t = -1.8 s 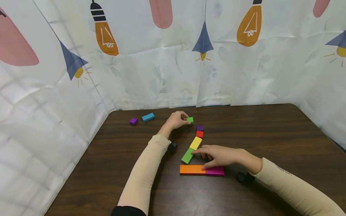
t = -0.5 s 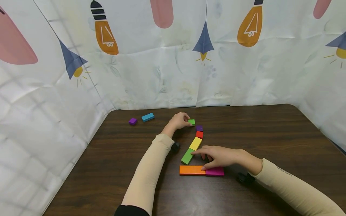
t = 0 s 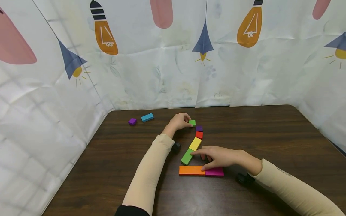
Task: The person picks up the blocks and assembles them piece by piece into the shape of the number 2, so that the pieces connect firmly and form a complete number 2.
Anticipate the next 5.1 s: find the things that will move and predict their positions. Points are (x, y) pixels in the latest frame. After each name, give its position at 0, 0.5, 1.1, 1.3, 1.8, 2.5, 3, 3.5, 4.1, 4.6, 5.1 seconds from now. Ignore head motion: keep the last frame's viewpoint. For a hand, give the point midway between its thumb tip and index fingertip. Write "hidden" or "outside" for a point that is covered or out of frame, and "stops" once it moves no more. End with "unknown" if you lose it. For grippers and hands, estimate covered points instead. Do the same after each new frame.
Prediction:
left hand: (187, 124) (187, 124) (188, 124) (188, 124) (185, 122) (173, 118) (157, 115) (143, 114) (141, 116) stops

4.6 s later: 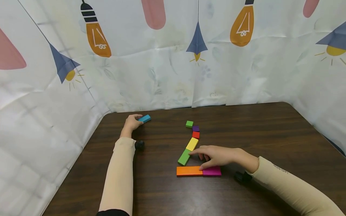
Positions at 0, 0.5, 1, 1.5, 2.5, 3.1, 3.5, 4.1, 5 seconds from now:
blue rectangular block: (144, 119) (145, 119) (148, 119) (153, 118) (168, 122) (174, 122) (176, 123) (178, 125) (178, 125)
left hand: (136, 119) (137, 120) (140, 119) (146, 119) (160, 123) (167, 123) (170, 124) (172, 125) (172, 126)

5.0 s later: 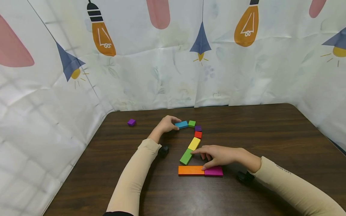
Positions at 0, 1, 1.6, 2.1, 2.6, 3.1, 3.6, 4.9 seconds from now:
small bright purple square block: (131, 122) (131, 122) (131, 122) (131, 122) (131, 122) (131, 122) (131, 122) (137, 117)
left hand: (175, 125) (172, 121) (160, 114) (145, 108) (127, 109) (122, 117) (123, 122) (132, 117)

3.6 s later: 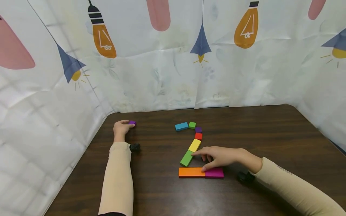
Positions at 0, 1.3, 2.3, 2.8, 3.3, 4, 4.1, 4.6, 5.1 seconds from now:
small bright purple square block: (132, 124) (138, 118) (154, 121) (162, 121) (166, 122) (169, 127) (169, 127) (171, 129) hidden
left hand: (124, 123) (132, 119) (149, 122) (156, 122) (161, 124) (164, 129) stops

